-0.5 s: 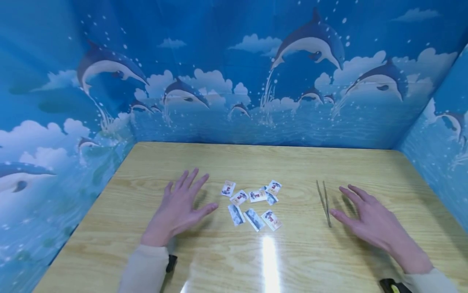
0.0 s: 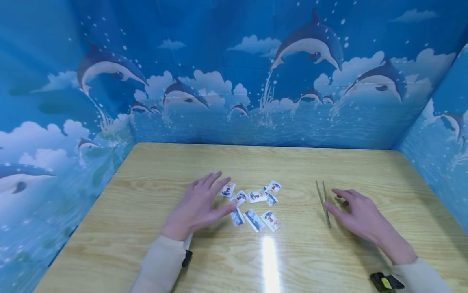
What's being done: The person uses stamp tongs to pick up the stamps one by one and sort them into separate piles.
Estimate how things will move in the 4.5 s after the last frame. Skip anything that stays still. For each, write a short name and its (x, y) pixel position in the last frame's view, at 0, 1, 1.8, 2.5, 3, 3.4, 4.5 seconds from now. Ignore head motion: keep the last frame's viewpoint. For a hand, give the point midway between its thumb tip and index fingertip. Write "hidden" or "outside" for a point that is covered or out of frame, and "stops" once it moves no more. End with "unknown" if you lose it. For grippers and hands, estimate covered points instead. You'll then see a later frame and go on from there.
metal stamp tongs: (324, 203) (324, 204) (321, 195) (320, 192) (317, 192) (311, 193) (298, 212)
left hand: (232, 192) (263, 211) (265, 221) (265, 223) (264, 223) (264, 221) (265, 220)
right hand: (328, 197) (321, 196) (322, 197) (323, 197) (321, 194) (316, 197) (303, 215)

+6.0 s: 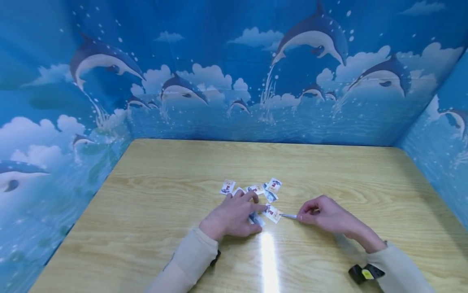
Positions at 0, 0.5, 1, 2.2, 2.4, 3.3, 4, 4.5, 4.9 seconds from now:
metal stamp tongs: (291, 216) (291, 216) (293, 216) (305, 208) (309, 206) (333, 193) (351, 187) (361, 186) (360, 186)
white stamp with red and blue figure: (273, 214) (273, 214) (275, 213) (285, 202) (290, 199) (313, 182) (333, 175) (344, 174) (343, 176)
left hand: (265, 219) (265, 219) (265, 219) (263, 220) (263, 220) (270, 210) (292, 209) (303, 211) (305, 213)
right hand: (298, 220) (298, 220) (298, 218) (311, 212) (315, 210) (339, 197) (355, 193) (364, 192) (365, 193)

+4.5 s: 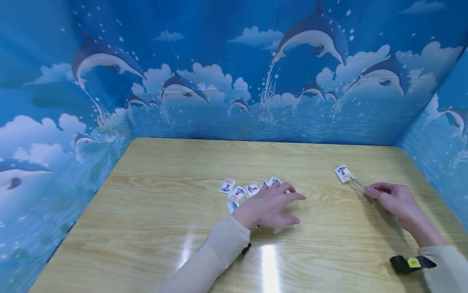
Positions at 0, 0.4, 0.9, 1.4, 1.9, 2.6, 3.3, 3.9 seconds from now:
metal stamp tongs: (361, 185) (360, 185) (368, 183) (356, 179) (342, 179) (322, 181) (303, 188) (297, 185)
left hand: (303, 210) (305, 212) (290, 204) (272, 196) stops
right hand: (364, 191) (364, 192) (375, 188) (361, 183) (348, 183) (329, 184) (310, 190) (302, 188)

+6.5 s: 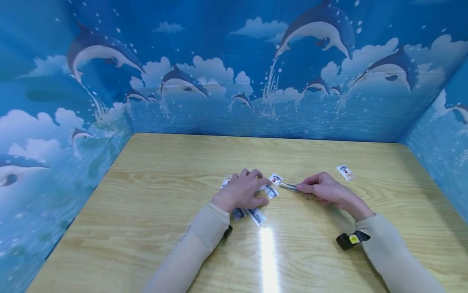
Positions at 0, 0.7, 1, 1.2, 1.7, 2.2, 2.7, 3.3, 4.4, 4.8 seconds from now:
metal stamp tongs: (290, 186) (288, 185) (288, 185) (291, 185) (296, 185) (300, 182) (300, 184) (318, 179) (333, 173) (336, 170)
white stamp with red and blue figure: (276, 180) (275, 180) (275, 180) (277, 179) (283, 180) (286, 176) (285, 178) (304, 172) (319, 166) (320, 166)
blue landscape stamp: (271, 192) (271, 192) (271, 192) (271, 192) (277, 191) (279, 187) (279, 187) (277, 187) stops
right hand: (299, 190) (294, 187) (295, 186) (296, 186) (302, 187) (305, 184) (306, 186) (324, 182) (340, 176) (344, 176)

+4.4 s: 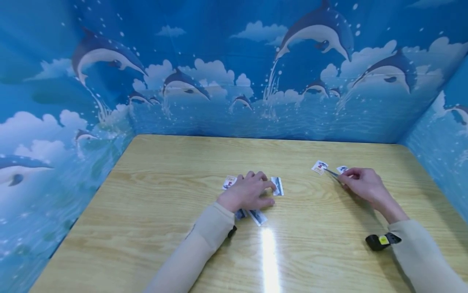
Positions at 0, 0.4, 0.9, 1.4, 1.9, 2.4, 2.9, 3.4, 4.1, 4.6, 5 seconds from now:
metal stamp tongs: (333, 173) (336, 171) (319, 175) (300, 182) (287, 182) (280, 182) (276, 186) (273, 186) stops
left hand: (275, 196) (275, 195) (269, 192) (255, 192) stops
right hand: (340, 177) (344, 176) (325, 179) (306, 185) (294, 186) (285, 185) (282, 188) (280, 188) stops

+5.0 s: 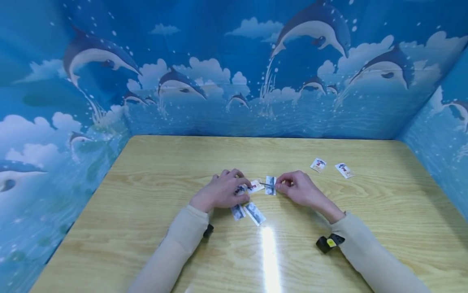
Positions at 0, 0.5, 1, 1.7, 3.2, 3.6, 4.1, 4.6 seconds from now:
metal stamp tongs: (269, 185) (272, 184) (276, 183) (294, 180) (342, 183) (350, 186) (351, 183) (354, 179)
white stamp with red and blue figure: (255, 186) (257, 185) (261, 183) (276, 178) (322, 178) (330, 181) (333, 178) (337, 174)
left hand: (251, 193) (251, 193) (250, 191) (232, 186) (223, 191) stops
right hand: (276, 186) (278, 185) (283, 184) (302, 182) (350, 185) (358, 188) (360, 184) (361, 180)

